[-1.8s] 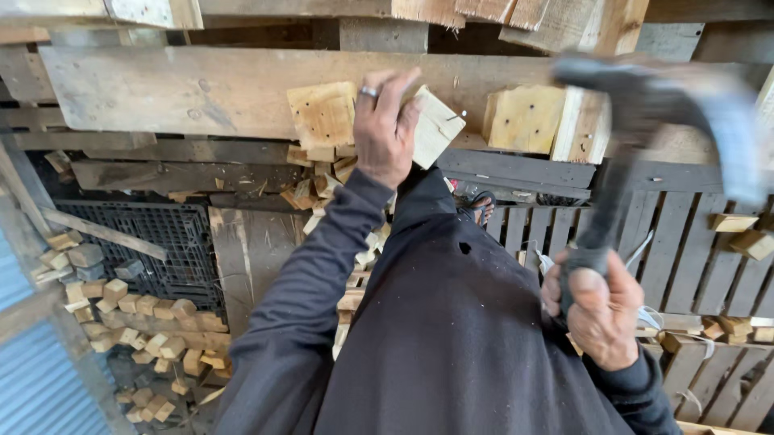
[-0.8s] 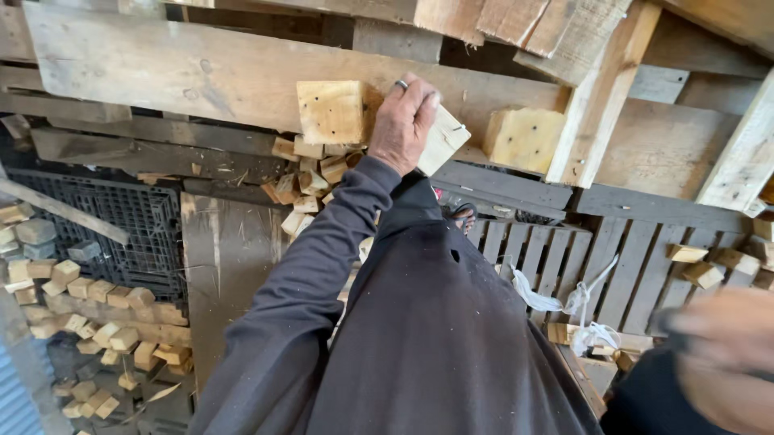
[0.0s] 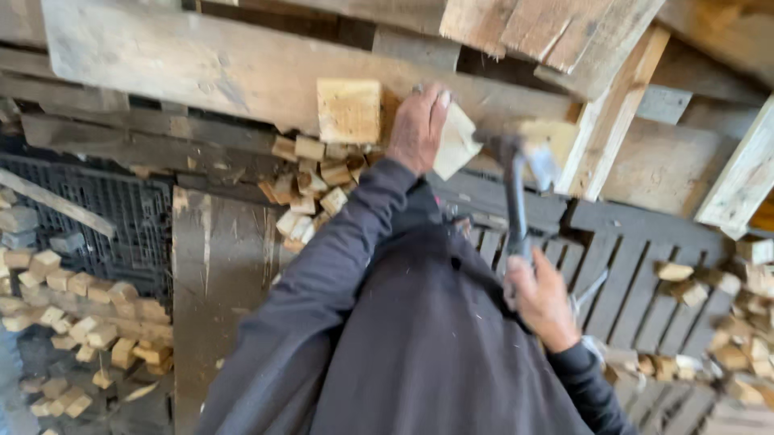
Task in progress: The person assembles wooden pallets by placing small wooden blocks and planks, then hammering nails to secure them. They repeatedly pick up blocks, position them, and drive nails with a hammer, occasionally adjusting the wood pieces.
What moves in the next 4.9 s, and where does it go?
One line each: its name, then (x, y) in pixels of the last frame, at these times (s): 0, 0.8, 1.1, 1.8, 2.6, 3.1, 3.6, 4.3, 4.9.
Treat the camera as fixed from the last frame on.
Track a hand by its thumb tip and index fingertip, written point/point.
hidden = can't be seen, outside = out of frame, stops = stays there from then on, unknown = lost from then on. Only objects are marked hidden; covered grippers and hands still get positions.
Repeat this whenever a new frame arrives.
claw hammer: (516, 211) (525, 192) (599, 184) (597, 149) (537, 181) (534, 194) (531, 204) (543, 206) (525, 203)
pale cracked wooden block: (455, 140) (462, 135) (459, 133) (461, 160) (469, 132) (469, 132) (469, 132) (469, 132) (468, 140)
left hand: (446, 96)/(448, 91) (447, 94)/(450, 90) (480, 183)/(450, 121) (421, 167)/(461, 102) (441, 131)/(396, 85) outside outside (445, 119)/(449, 109) (459, 109)/(457, 98)
right hand: (515, 258)/(511, 268) (522, 245)/(527, 244) (571, 247)/(559, 245) (573, 212)/(560, 215) (535, 236)/(536, 245) unknown

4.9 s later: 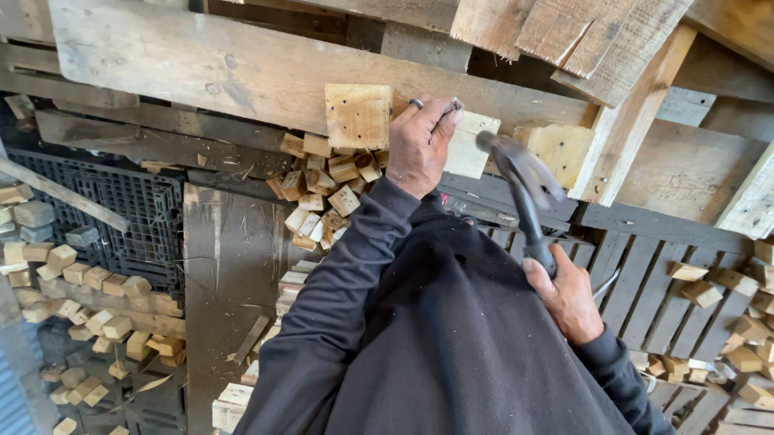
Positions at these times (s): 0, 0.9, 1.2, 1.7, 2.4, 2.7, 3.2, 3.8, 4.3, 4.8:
claw hammer: (527, 205) (641, 162) (627, 151) (635, 165) (694, 121) (721, 100) (549, 164) hidden hidden hidden
pale cracked wooden block: (469, 143) (482, 148) (479, 141) (477, 135) (481, 130) (481, 127) (482, 128) (487, 131) (492, 157) (495, 152)
yellowish wooden block with nail holes: (558, 152) (558, 152) (558, 152) (558, 152) (558, 152) (558, 152) (558, 152) (558, 152) (549, 167) (546, 168)
single steel nail: (456, 106) (476, 109) (475, 106) (475, 106) hidden hidden hidden hidden hidden hidden
left hand: (459, 114)/(457, 102) (466, 123)/(468, 106) (475, 131)/(453, 95) (492, 172)/(441, 128) (497, 168)/(443, 125) (497, 168)/(441, 127) (495, 165)/(442, 126) (482, 152)/(444, 126) (472, 187)/(498, 121) (480, 186)/(498, 120)
right hand: (529, 265)/(543, 269) (586, 252)/(580, 248) (630, 243)/(601, 241) (632, 252)/(620, 259) (753, 249)/(693, 238) (687, 227)/(656, 227) (550, 229)/(565, 229) (679, 48)/(717, 18) (533, 200)/(593, 151) (514, 191)/(588, 163)

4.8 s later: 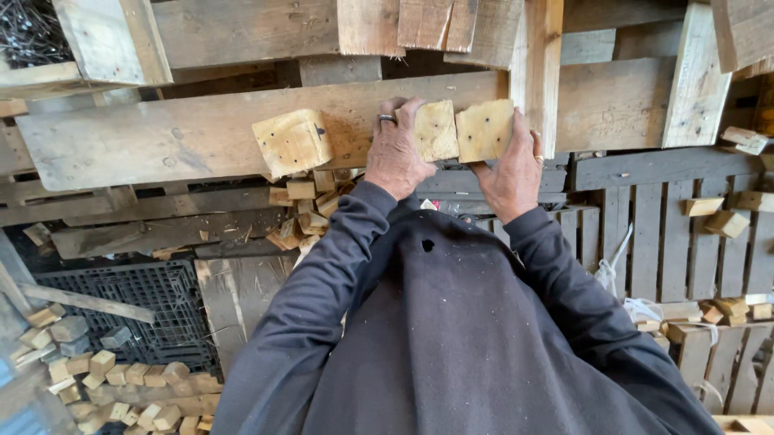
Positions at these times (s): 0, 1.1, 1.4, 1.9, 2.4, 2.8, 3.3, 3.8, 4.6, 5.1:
pale cracked wooden block: (433, 130) (645, 134) (654, 125) (658, 105) stops
tan wooden block with nail holes: (291, 143) (309, 146) (325, 140) (323, 127) stops
dark grey weathered plank: (744, 30) (744, 30) (744, 30) outside outside outside outside outside outside outside
left hand: (429, 166)/(418, 99) (339, 190)/(289, 109) (335, 170)/(311, 106) (381, 63)/(358, 53) (430, 35)/(447, 79) outside outside outside outside outside
right hand: (468, 163)/(521, 112) (666, 168)/(693, 102) (674, 156)/(705, 81) (765, 29)/outside outside (723, 12)/outside outside outside outside outside

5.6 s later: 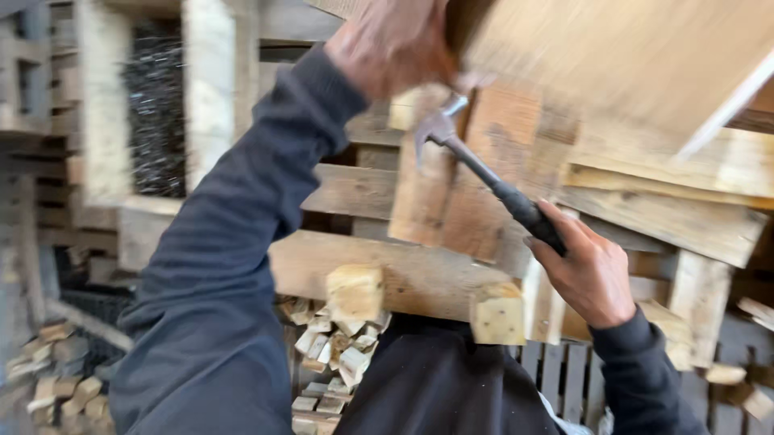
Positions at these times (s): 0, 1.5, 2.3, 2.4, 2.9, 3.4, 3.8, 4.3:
claw hammer: (490, 179) (327, 134) stops
orange plank with split end: (496, 169) (529, 131) (682, 121) (700, 119) (672, 288) stops
grey-brown plank: (544, 175) (570, 123) (637, 65) (647, 74) (672, 316) stops
pale plank with dark knot: (423, 181) (423, 181) (423, 181) (423, 181) (450, 108) (532, 94) (557, 93) (542, 92)
thin reddish-brown plank: outside outside outside outside (534, 29) (546, 99) (501, 206) hidden
right hand: (529, 241)/(541, 197) (522, 214)/(529, 195) (640, 227)/(626, 226) (667, 214)/(663, 219) (513, 223)/(519, 196) (523, 198)/(490, 189) (548, 195)/(548, 192) (586, 198)/(591, 190)

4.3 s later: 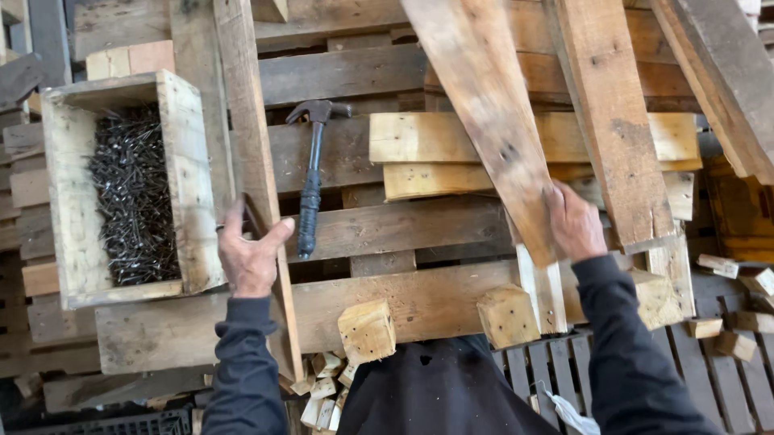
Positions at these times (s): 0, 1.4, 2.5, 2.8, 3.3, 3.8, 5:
narrow rough-sawn plank: (256, 181) (474, 354) (533, 344) (545, 350) (544, 351) (528, 344) (451, 362)
pale plank with dark knot: (490, 109) (538, 194) stops
left hand: (290, 221)/(242, 193) (440, 382)/(463, 345) (612, 347)/(626, 317) (619, 351)/(639, 325) (619, 352)/(644, 327) (614, 343)/(638, 318) unknown
right hand: (551, 188)/(551, 181) (637, 354)/(644, 342) (588, 328)/(641, 324) (579, 332)/(635, 326) (585, 333)/(634, 327) (602, 325)/(653, 324) (399, 362)/(387, 351)

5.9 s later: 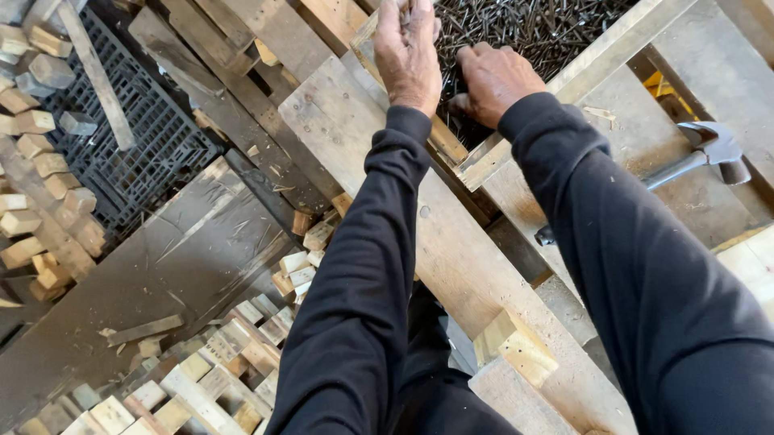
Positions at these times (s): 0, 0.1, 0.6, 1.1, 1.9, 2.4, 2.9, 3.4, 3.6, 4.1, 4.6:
claw hammer: (659, 179) (659, 179) (659, 179) (659, 179) (659, 179) (659, 179) (659, 179) (659, 179) (659, 179) (682, 232) outside
handful of nails: hidden hidden hidden (426, 20) hidden hidden (471, 62) (507, 78) (509, 163) (488, 353) outside
left hand: outside/(425, 5) outside/(429, 6) (450, 4)/(446, 23) (450, 9)/(447, 13) outside/(486, 11) unknown
right hand: (451, 105)/(465, 64) (453, 111)/(462, 66) (473, 75)/(480, 73) (473, 91)/(479, 89) (489, 13)/(486, 22) unknown

